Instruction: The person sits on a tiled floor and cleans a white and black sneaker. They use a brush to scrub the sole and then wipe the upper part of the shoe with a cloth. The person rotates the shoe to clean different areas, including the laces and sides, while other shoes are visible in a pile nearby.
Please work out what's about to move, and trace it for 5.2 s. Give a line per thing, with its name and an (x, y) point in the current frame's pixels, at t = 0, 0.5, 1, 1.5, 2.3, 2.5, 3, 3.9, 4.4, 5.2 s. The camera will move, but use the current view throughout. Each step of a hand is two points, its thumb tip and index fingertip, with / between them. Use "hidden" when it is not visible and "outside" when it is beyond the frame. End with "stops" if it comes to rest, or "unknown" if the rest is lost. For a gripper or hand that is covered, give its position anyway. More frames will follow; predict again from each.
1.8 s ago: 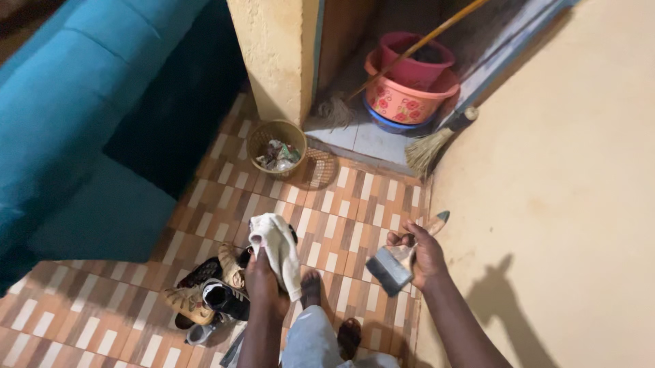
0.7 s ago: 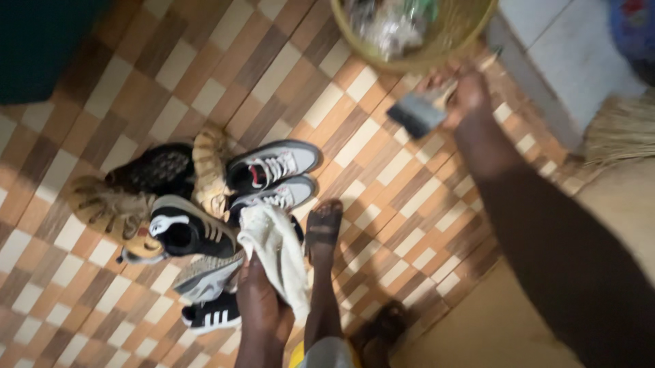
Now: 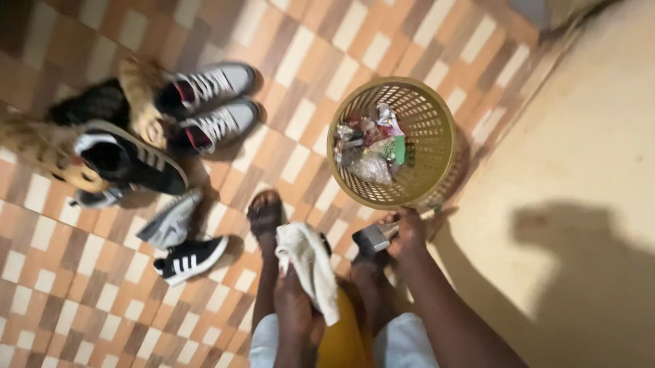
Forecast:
wooden-handled paintbrush: (389, 233) (390, 236) (400, 163) (504, 247) (459, 255) outside outside outside outside (335, 300)
white and navy cloth: (309, 268) (308, 229) (267, 146) (292, 181) (292, 181) (292, 181) (292, 181) (292, 181) (292, 181) (309, 239)
olive plastic waste basket: (391, 143) (465, 143) (465, 143) (478, 161) (383, 238) outside stops
grey and black Jordan sneaker: (213, 127) (213, 127) (213, 127) (292, 98) (260, 352) outside outside outside outside outside
left hand: (291, 260)/(304, 245) (305, 230)/(302, 224) (277, 152)/(236, 131) (291, 110)/(282, 112) outside/(237, 343) outside outside outside outside outside
right hand: (399, 208)/(399, 212) (410, 213)/(403, 217) (415, 152)/(405, 153) (538, 224)/(532, 216) (486, 236)/(475, 223) (545, 351)/(530, 318) outside outside outside (309, 322)/(291, 307)

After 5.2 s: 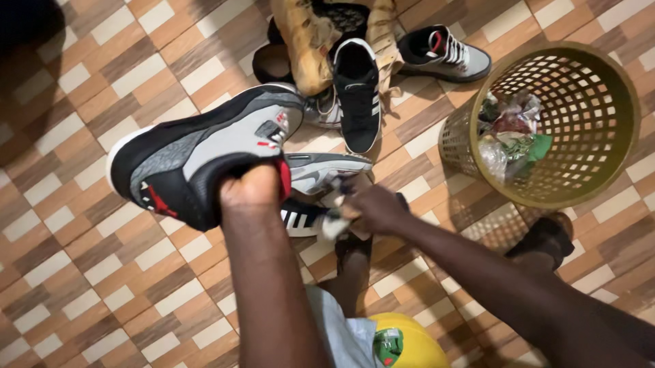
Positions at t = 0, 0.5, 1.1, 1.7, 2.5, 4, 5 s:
wooden-handled paintbrush: (397, 204) (387, 229) (345, 205) (467, 213) outside (602, 147) (635, 147)
white and navy cloth: (340, 210) (318, 229) (312, 154) (363, 78) stops
grey and black Jordan sneaker: (205, 153) (177, 170) (217, 145) (262, 118) (430, 212) (492, 220) (505, 207)
black sneaker with white stripes: (304, 218) (291, 218) hidden hidden (317, 156) stops
left hand: (210, 127)/(227, 94) (169, 147)/(187, 104) (198, 123)/(226, 85) (254, 88)/(282, 55) (419, 200)/(444, 183) (494, 191)/(518, 175) (496, 173)/(536, 158)
right hand: (357, 226)/(348, 202) (339, 231)/(318, 205) (322, 168)/(335, 146) (452, 172)/(476, 154) outside (623, 148)/(596, 141) outside/(612, 137)

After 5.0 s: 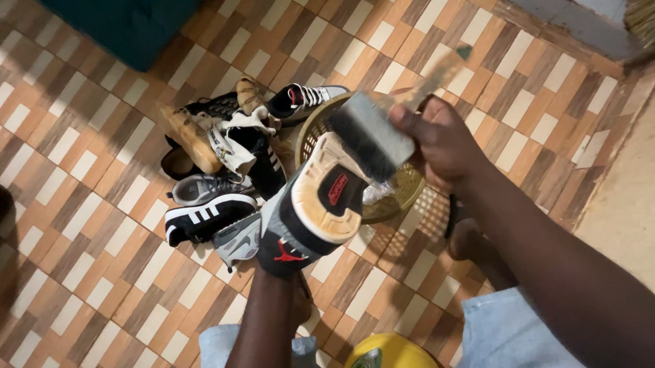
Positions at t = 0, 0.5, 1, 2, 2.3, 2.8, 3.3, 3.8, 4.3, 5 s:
wooden-handled paintbrush: (394, 118) (376, 134) (392, 123) (398, 107) (384, 121) (413, 104) (394, 113) (375, 124) (383, 117) (373, 134)
left hand: (294, 182)/(319, 159) (309, 190)/(337, 172) (328, 197)/(344, 168) (295, 183)/(317, 154) (346, 201)/(339, 156) (298, 185)/(321, 162) (287, 186)/(310, 160) (316, 195)/(336, 171) (306, 189)/(329, 168) (344, 200)/(344, 166)
right hand: (391, 112)/(389, 114) (382, 131)/(377, 123) (391, 121)/(390, 122) (382, 111)/(390, 102) (371, 132)/(376, 118) (387, 106)/(404, 106) (398, 99)/(386, 100) (384, 118)/(373, 116) (374, 125)/(376, 117) (372, 134)/(367, 127)

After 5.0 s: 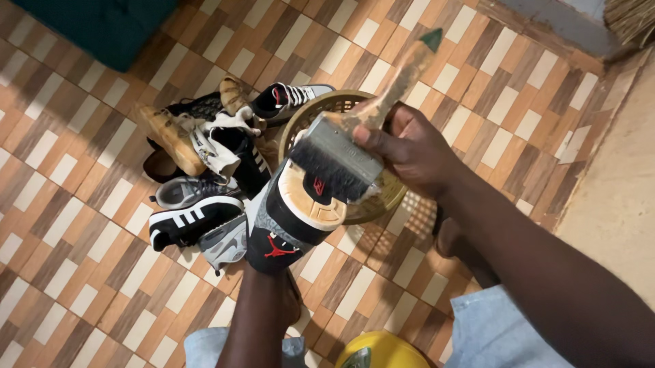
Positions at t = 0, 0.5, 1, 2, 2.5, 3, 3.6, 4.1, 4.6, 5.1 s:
wooden-handled paintbrush: (362, 131) (377, 119) (378, 112) (375, 127) (391, 107) (379, 108) (372, 122) (382, 123) (405, 99) (422, 92)
grey and black Jordan sneaker: (297, 206) (300, 201) (293, 200) (298, 202) (302, 201) (300, 201) (303, 207) (304, 206) (307, 204) (262, 185)
left hand: (335, 198)/(334, 164) (327, 199)/(322, 156) (310, 191)/(312, 154) (327, 198)/(324, 164) (329, 206)/(329, 173) (337, 204)/(329, 168) (330, 204)/(342, 176) (331, 209)/(328, 174) (315, 200)/(340, 178) (253, 181)/(262, 151)
right hand: (361, 131)/(356, 125) (363, 125)/(371, 120) (366, 121)/(376, 118) (361, 134)/(371, 134) (373, 111)/(380, 113) (374, 109)/(374, 111) (367, 137)/(374, 123) (369, 130)/(381, 127) (384, 110)/(397, 108) (418, 84)/(403, 88)

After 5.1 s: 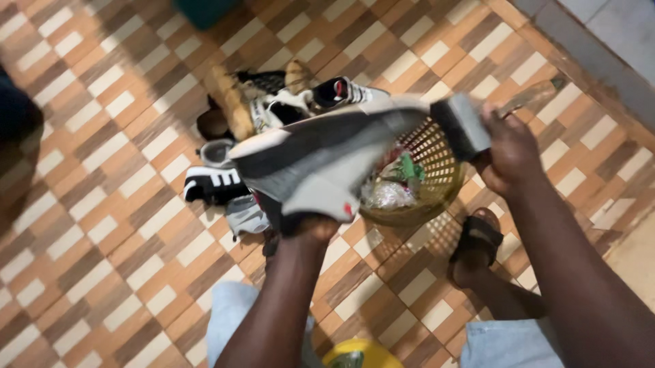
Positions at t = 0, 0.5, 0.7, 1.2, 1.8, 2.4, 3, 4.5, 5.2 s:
wooden-handled paintbrush: (486, 114) (371, 155) (287, 198) (245, 181) (236, 179) (228, 177) stops
white and navy cloth: (271, 108) (271, 108) (271, 108) (271, 108) (273, 112) (341, 132) (337, 193) (371, 171) (407, 141)
grey and black Jordan sneaker: (317, 162) (178, 188) (142, 195) (108, 221) (129, 203) (181, 185) (323, 160) (337, 161) (329, 153)
left hand: (312, 155)/(326, 130) (206, 175)/(211, 143) (138, 195)/(145, 159) (89, 214)/(100, 176) (106, 204)/(123, 168) (165, 172)/(181, 135) (359, 186)/(380, 159) (364, 155)/(381, 132) (342, 145)/(359, 123)
right hand: (486, 105)/(467, 107) (372, 164)/(376, 155) (285, 200)/(287, 194) (250, 172)/(253, 157) (279, 137)/(298, 86) (375, 141)/(376, 119) (351, 226)/(346, 219) (376, 200)/(368, 172) (406, 168)/(410, 126)

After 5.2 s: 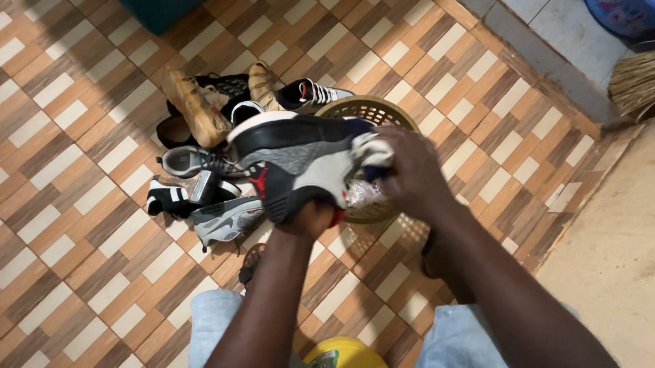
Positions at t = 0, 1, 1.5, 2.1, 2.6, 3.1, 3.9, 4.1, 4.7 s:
white and navy cloth: (370, 151) (349, 165) (318, 195) (318, 190) (332, 163) (415, 127) (430, 130) (454, 106) (440, 89)
grey and black Jordan sneaker: (299, 164) (296, 166) (293, 162) (293, 160) (304, 167) (309, 157) (331, 150) (347, 144) (348, 161)
left hand: (311, 156)/(327, 134) (313, 155)/(330, 134) (311, 153)/(330, 135) (314, 149)/(334, 134) (325, 152)/(345, 138) (290, 152)/(310, 137) (316, 157)/(332, 141) (337, 165)/(352, 152) (364, 178)/(379, 171)
right hand: (373, 176)/(374, 137) (334, 194)/(334, 167) (326, 215)/(317, 177) (321, 209)/(317, 180) (327, 195)/(322, 154) (430, 116)/(398, 111) (427, 116)/(406, 105) (452, 104)/(431, 98) (425, 99)/(452, 78)

